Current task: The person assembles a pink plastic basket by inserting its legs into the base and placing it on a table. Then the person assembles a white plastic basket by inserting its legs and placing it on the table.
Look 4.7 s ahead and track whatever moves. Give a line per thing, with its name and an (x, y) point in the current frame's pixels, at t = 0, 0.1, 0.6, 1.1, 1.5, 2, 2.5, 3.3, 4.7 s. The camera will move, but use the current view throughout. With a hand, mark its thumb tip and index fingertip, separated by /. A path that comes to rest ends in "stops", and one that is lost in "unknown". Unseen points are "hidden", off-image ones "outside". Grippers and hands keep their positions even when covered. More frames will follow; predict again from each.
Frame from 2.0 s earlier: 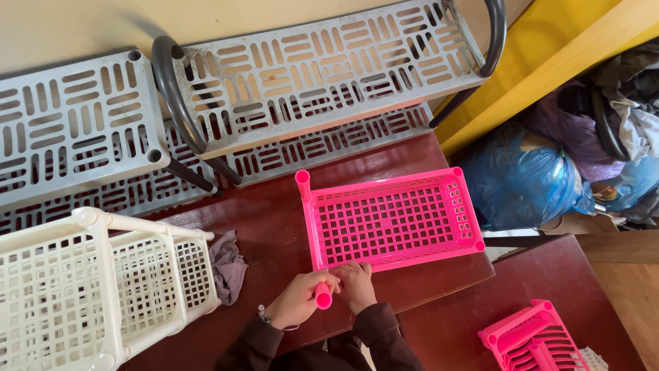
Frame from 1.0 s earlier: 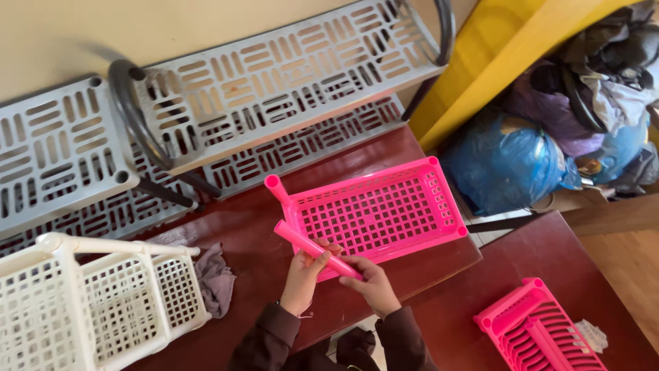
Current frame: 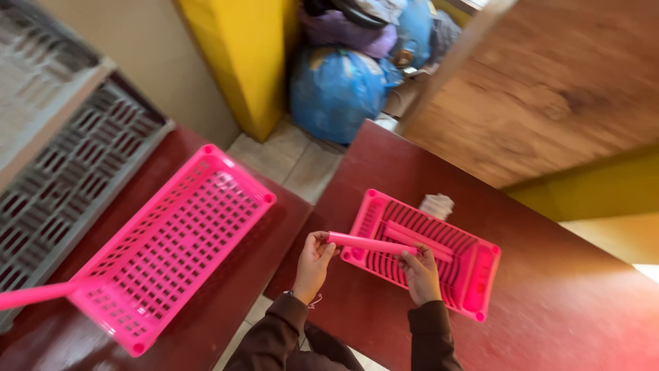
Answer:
pink plastic leg tube: (373, 244) (383, 246) (399, 255) (402, 244) (392, 247) (400, 262) stops
pink plastic leg tube: (31, 296) (31, 296) (31, 296) (31, 296) (31, 296) (31, 296) (31, 296) (44, 302) (39, 297)
left hand: (333, 244)/(330, 235) (350, 246)/(348, 235) (371, 231)/(376, 231) (377, 229)/(378, 229) (358, 223)/(342, 198) (230, 261)/(184, 251) (202, 299)/(174, 300) (58, 307)/(20, 300) (44, 301)/(29, 296)
right hand: (408, 253)/(413, 244) (419, 257)/(425, 249) (436, 270)/(446, 261) (436, 262)/(452, 250) (416, 238)/(429, 223) (288, 255)/(282, 235) (223, 285)/(213, 264) (129, 352)/(116, 311) (131, 347)/(106, 310)

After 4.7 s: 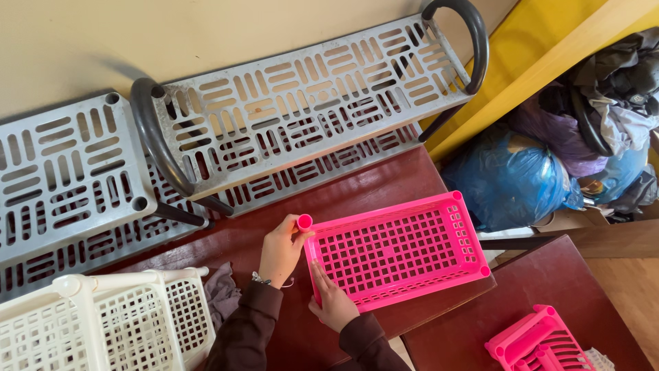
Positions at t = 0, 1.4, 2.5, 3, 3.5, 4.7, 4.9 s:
pink plastic leg tube: (306, 225) (305, 224) (508, 335) outside outside outside outside
left hand: (311, 231)/(304, 220) (315, 233)/(303, 224) (466, 311)/(468, 291) outside/(521, 346) (548, 367)/(529, 347) (357, 276)/(341, 255) (337, 280)/(307, 258)
right hand: (311, 301)/(314, 259) (313, 301)/(318, 261) (528, 358)/(536, 356) outside outside (470, 295)/(486, 284) (467, 284)/(487, 277)

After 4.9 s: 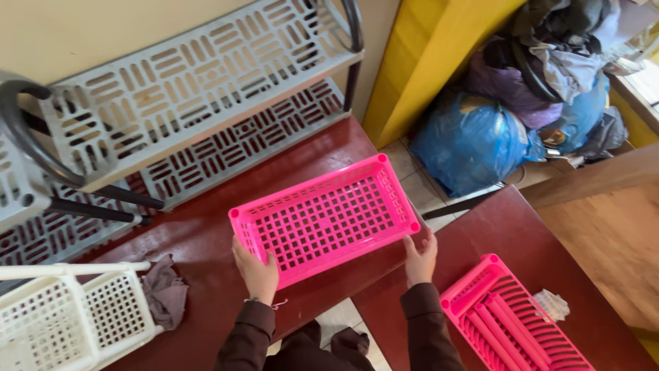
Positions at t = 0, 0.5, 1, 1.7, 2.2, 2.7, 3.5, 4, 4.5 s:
pink lattice basket: (325, 220) (334, 225) (422, 254) (516, 322) (508, 313) (505, 311) (514, 261) (522, 254) (518, 248)
pink slatted dish rack: (512, 322) (512, 322) (512, 322) hidden hidden hidden (505, 266) (512, 260) hidden
left hand: (269, 253)/(233, 236) (259, 256)/(243, 233) (347, 249)/(344, 212) (439, 283)/(447, 262) (442, 274)/(450, 253) (435, 261)/(435, 252) (441, 227)/(438, 214) (447, 223)/(439, 204) (447, 235)/(430, 211)
right hand: (406, 238)/(428, 228) (410, 239)/(426, 231) (494, 313)/(504, 308) outside outside outside (552, 340)/(550, 341) (560, 334)/(556, 335) (560, 317)/(602, 341)

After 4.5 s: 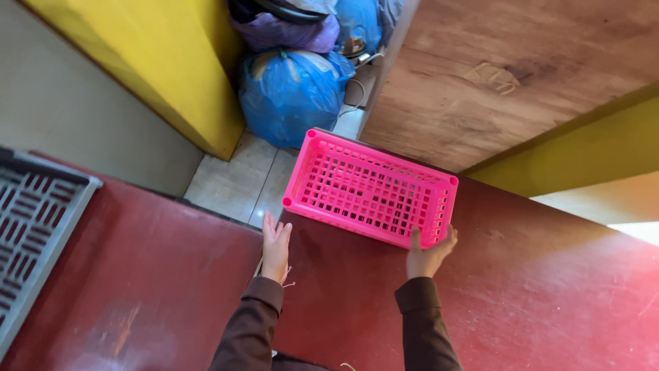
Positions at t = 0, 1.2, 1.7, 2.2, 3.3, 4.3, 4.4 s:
left hand: (288, 227)/(267, 212) outside outside outside outside outside outside
right hand: (415, 228)/(452, 225) outside outside outside outside outside outside

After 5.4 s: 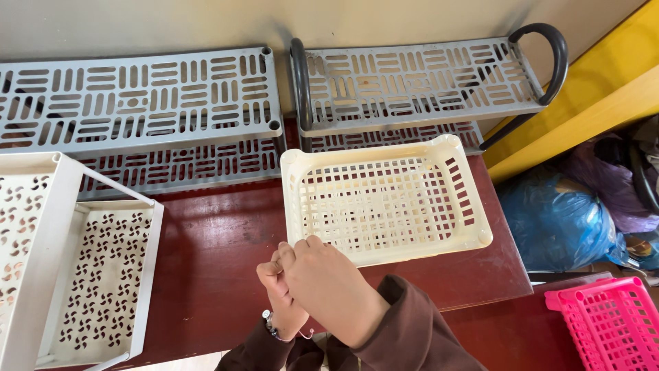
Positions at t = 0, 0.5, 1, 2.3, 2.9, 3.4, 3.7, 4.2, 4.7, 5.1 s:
left hand: (317, 271)/(285, 270) (306, 272)/(288, 253) (307, 267)/(294, 253) (298, 280)/(302, 257) (308, 277)/(297, 255) (312, 255)/(296, 242) (284, 260)/(296, 236) (288, 264)/(314, 259) (291, 269)/(313, 241) (362, 279)/(352, 261)
right hand: (300, 276)/(294, 254) (326, 268)/(315, 239) (321, 271)/(318, 260) (320, 273)/(320, 262) (324, 272)/(322, 260) (327, 269)/(321, 255) (311, 273)/(307, 246) (319, 268)/(309, 247) (318, 271)/(316, 243) (473, 246)/(478, 236)

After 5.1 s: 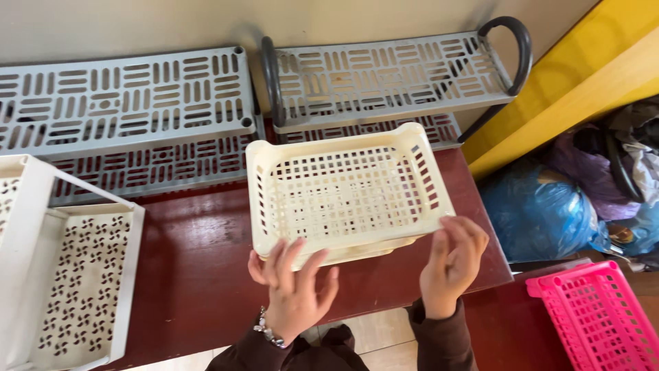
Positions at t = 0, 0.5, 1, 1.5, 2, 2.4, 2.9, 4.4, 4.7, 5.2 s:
white tiered basket rack: (347, 196) (347, 196) (339, 202) (337, 202) (339, 202) (336, 201) (333, 203) (353, 187) (347, 190) (338, 193)
mauve cloth rag: hidden hidden hidden hidden hidden hidden hidden (358, 284) (336, 286) (414, 220)
left hand: (331, 270)/(318, 252) (366, 246)/(348, 230) (392, 250)/(380, 239) (391, 246)/(382, 242) (381, 250)/(373, 248) (378, 257)/(371, 252) (359, 266)/(358, 254) (316, 271)/(306, 262) (292, 262)/(285, 252) (274, 247)/(262, 239)
right hand: (436, 231)/(441, 221) (463, 219)/(432, 199) (457, 227)/(419, 218) (452, 229)/(417, 219) (451, 190)/(429, 186) (437, 163)/(416, 151) (429, 182)/(421, 169) (385, 245)/(380, 235) (354, 247)/(346, 242) (439, 214)/(437, 215)

